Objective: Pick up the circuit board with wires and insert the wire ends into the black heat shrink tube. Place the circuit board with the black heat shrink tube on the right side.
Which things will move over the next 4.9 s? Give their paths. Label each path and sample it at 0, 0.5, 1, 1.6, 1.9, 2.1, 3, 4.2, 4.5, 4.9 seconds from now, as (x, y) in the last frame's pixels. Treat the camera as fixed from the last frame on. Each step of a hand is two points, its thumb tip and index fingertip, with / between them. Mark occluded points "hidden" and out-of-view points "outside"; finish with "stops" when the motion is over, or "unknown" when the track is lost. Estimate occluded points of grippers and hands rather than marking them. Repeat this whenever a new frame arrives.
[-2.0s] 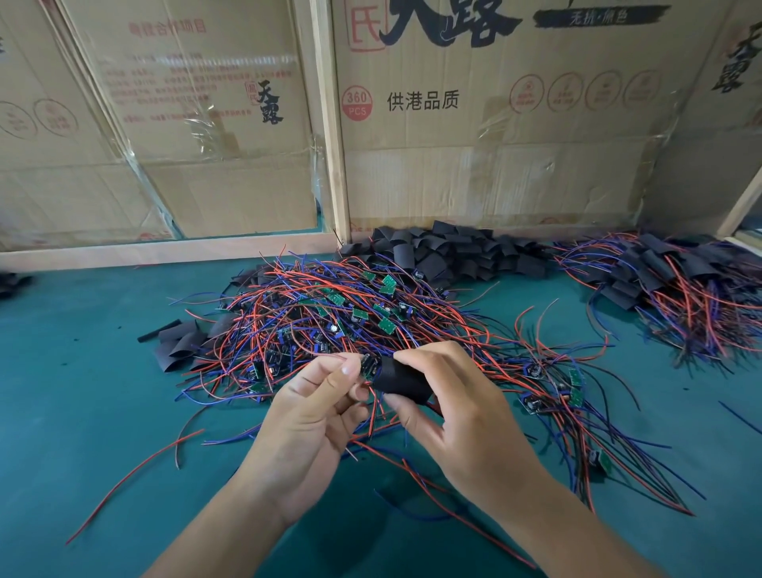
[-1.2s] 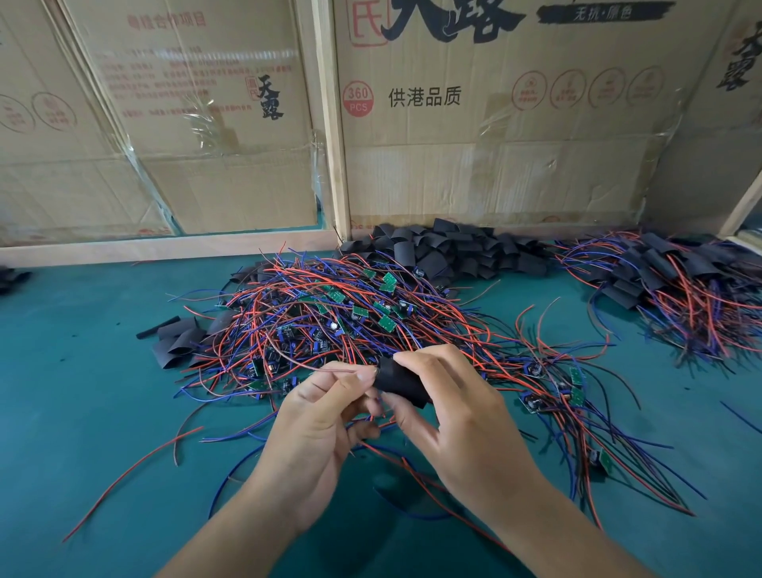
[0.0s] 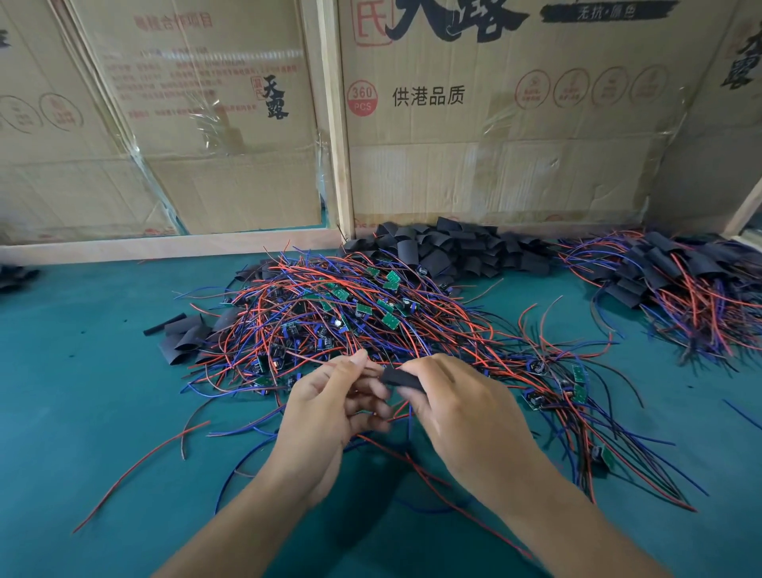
black heat shrink tube: (402, 379) (530, 282) (709, 150) hidden hidden hidden hidden hidden hidden hidden
small green circuit board with wires: (398, 378) (525, 282) (709, 150) hidden hidden hidden hidden hidden hidden hidden
black heat shrink tube: hidden hidden hidden hidden hidden hidden (453, 327) (464, 344) (457, 347) (458, 350)
left hand: (365, 356)/(382, 373) (377, 368)/(358, 403) (381, 375)/(360, 406) (381, 376)/(362, 407) (385, 376)/(364, 407) (385, 376)/(363, 408) (401, 383)/(386, 350) (356, 365)/(348, 359) (370, 328)/(372, 322) (405, 309)/(417, 302)
right hand: (402, 386)/(410, 377) (521, 283)/(527, 281) (709, 158)/(721, 149) (558, 236)/(554, 248) (518, 248)/(511, 251) (523, 263)/(519, 274) (474, 319)/(463, 319) (454, 352)/(460, 331) (439, 362)/(452, 336) (438, 367)/(450, 335)

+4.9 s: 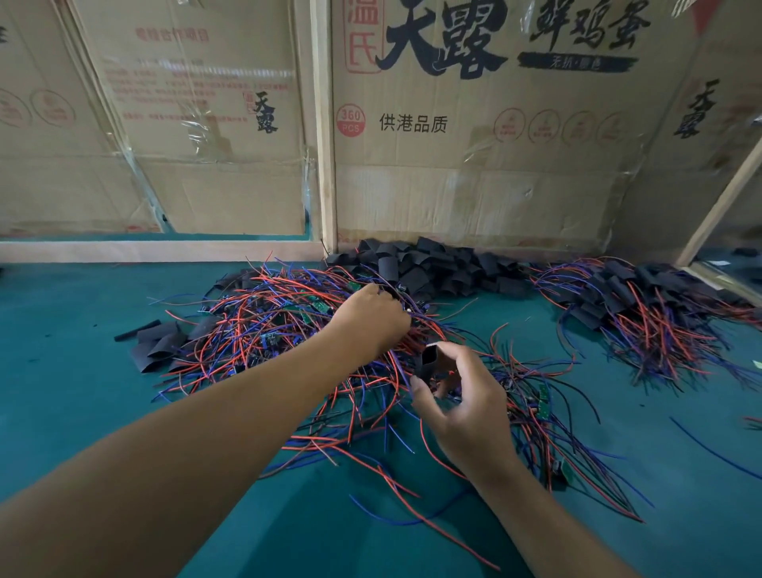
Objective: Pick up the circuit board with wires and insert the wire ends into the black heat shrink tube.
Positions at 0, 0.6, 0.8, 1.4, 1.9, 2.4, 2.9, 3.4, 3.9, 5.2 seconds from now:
black heat shrink tube: (433, 364) (433, 360) (425, 366) (396, 397) (383, 412) (377, 418) (387, 406) (385, 413) (384, 416) (406, 379)
small green circuit board with wires: hidden (311, 218) (284, 276) (243, 312) (253, 311) (243, 312) (264, 316) (266, 316) (260, 315) (352, 351)
left hand: (384, 322)/(397, 315) (336, 206)/(324, 215) (268, 254)/(277, 269) (218, 298)/(230, 315) (229, 297)/(238, 313) (216, 299)/(227, 312) (239, 304)/(248, 316) (239, 304)/(248, 317) (234, 303)/(243, 314) (338, 333)/(344, 349)
right hand: (415, 379)/(426, 348) (419, 374)/(429, 350) (415, 379)/(424, 354) (391, 409)/(394, 376) (369, 427)/(374, 404) (364, 432)/(373, 418) (372, 416)/(384, 415) (370, 425)/(380, 418) (369, 428)/(379, 419) (396, 398)/(405, 360)

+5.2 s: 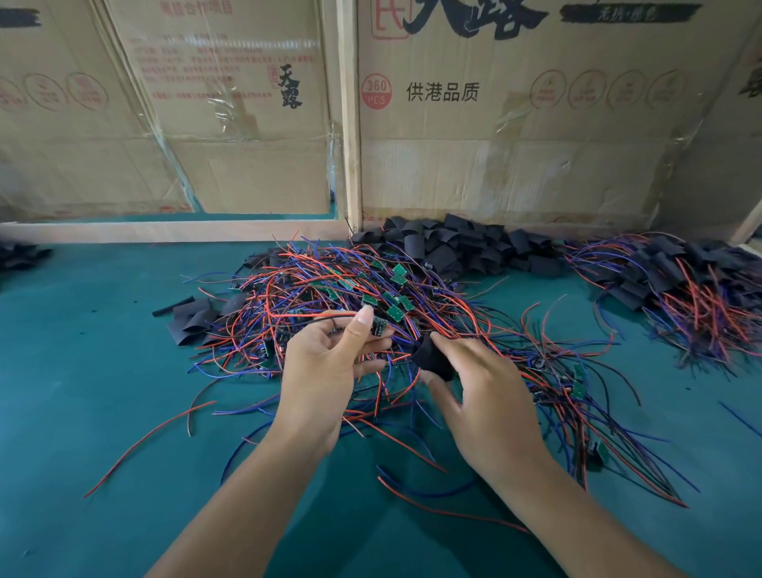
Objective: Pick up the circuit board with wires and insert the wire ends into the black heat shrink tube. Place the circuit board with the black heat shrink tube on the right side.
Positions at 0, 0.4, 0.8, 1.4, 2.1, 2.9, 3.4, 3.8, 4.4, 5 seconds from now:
black heat shrink tube: (433, 356) (432, 352) (427, 354) (425, 357) (429, 360) (422, 366) (488, 327) (648, 246) hidden hidden
small green circuit board with wires: (379, 327) (397, 339) (401, 343) (411, 354) (421, 359) (419, 365) (486, 325) (648, 246) hidden hidden
left hand: (365, 308)/(371, 325) (392, 324)/(395, 340) (393, 327)/(393, 346) (406, 338)/(405, 360) (407, 357)/(408, 367) (402, 361)/(399, 371) (402, 349)/(383, 365) (385, 328)/(382, 355) stops
right hand: (424, 375)/(433, 337) (425, 375)/(429, 333) (427, 375)/(429, 333) (425, 378)/(424, 337) (427, 380)/(423, 337) (423, 390)/(423, 357) (481, 331)/(491, 312) (650, 251)/(663, 234) (633, 291)/(650, 277) (549, 269)/(549, 281)

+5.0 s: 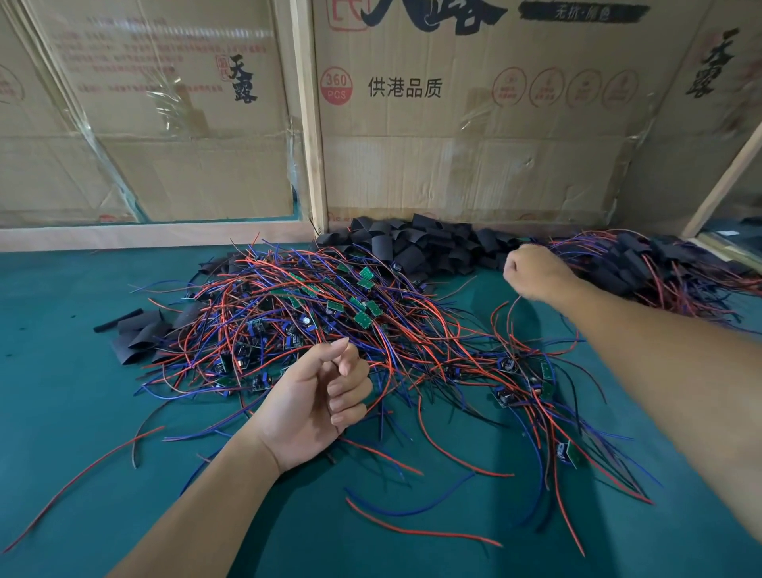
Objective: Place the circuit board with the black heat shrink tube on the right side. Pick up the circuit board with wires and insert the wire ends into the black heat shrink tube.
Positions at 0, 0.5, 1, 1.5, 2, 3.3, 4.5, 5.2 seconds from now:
black heat shrink tube: hidden hidden (486, 291) (498, 292) (393, 284) (400, 346) (429, 343) (427, 345)
small green circuit board with wires: hidden hidden hidden hidden hidden hidden (247, 337) (170, 293)
left hand: (354, 343)/(341, 373) (356, 347)/(341, 379) (362, 352)/(342, 386) (362, 352)/(343, 385) (364, 351)/(353, 378) (304, 306)/(300, 349) (277, 325)/(254, 344) (179, 285)/(186, 301)
right hand: (515, 268)/(515, 280) (503, 276)/(484, 257) (499, 276)/(490, 290) (475, 309)/(489, 297) (400, 266)/(405, 282) (411, 341)/(389, 344) (429, 323)/(416, 338) (427, 323)/(414, 338)

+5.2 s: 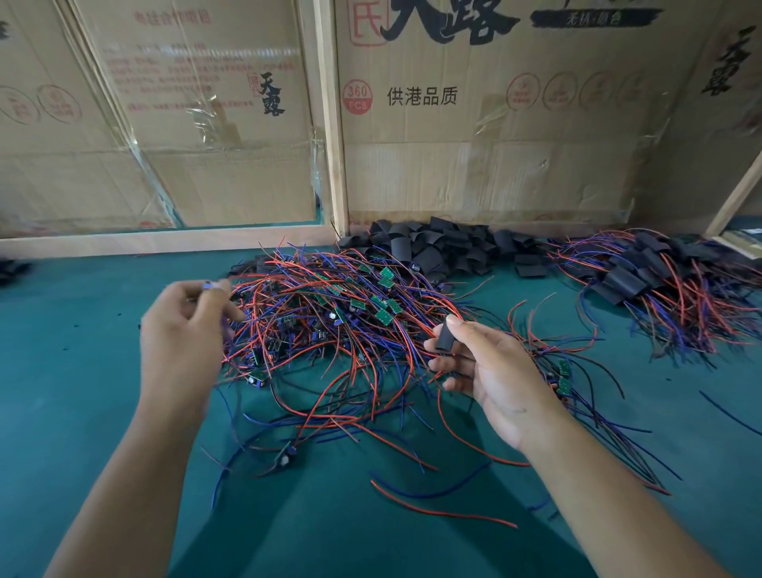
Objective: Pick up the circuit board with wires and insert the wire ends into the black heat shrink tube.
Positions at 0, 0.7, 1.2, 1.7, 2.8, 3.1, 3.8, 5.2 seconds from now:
black heat shrink tube: (445, 337) (391, 392) (387, 390) (377, 391) (378, 389) (405, 364) (412, 355) (405, 367)
small green circuit board with wires: (212, 290) (237, 317) (253, 318) (252, 321) (284, 327) (330, 324) (379, 349) (383, 366)
left hand: (220, 282)/(225, 297) (243, 289)/(241, 308) (261, 295)/(256, 317) (260, 301)/(249, 329) (282, 303)/(297, 322) (318, 304)/(363, 300) (375, 341)/(385, 331) (377, 364)/(376, 364)
right hand: (446, 317)/(433, 331) (371, 408)/(385, 391) (371, 403)/(380, 388) (367, 408)/(364, 381) (361, 405)/(368, 376) (385, 375)/(395, 357) (398, 366)/(405, 338) (393, 382)/(395, 349)

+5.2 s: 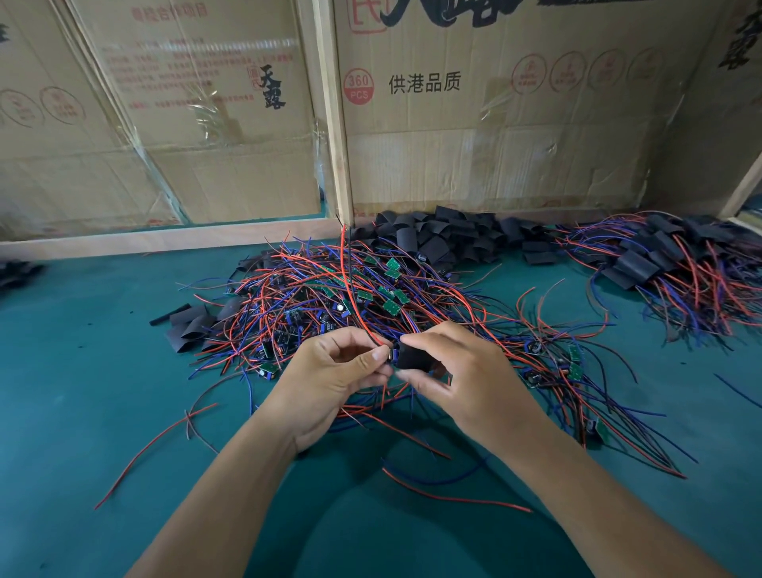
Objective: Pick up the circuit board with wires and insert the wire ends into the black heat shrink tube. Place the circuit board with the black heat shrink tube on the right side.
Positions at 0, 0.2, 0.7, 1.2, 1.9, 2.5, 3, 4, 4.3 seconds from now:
black heat shrink tube: (414, 356) (412, 357) (409, 359) (408, 362) (404, 366) (494, 268) hidden hidden hidden
small green circuit board with wires: (393, 355) (391, 356) (393, 359) (399, 361) (400, 365) (490, 267) hidden hidden hidden
left hand: (386, 353)/(385, 354) (383, 353)/(382, 353) (383, 355)/(386, 358) (389, 358)/(385, 362) (380, 359)/(383, 368) (404, 357)/(389, 371) (405, 356)/(392, 375) (406, 356)/(390, 382) (404, 356)/(386, 381)
right hand: (403, 371)/(404, 339) (399, 373)/(403, 339) (401, 376)/(401, 342) (396, 376)/(400, 344) (408, 385)/(399, 359) (487, 270)/(498, 254) (688, 219)/(678, 204) (446, 277)/(468, 276) (448, 279)/(464, 274)

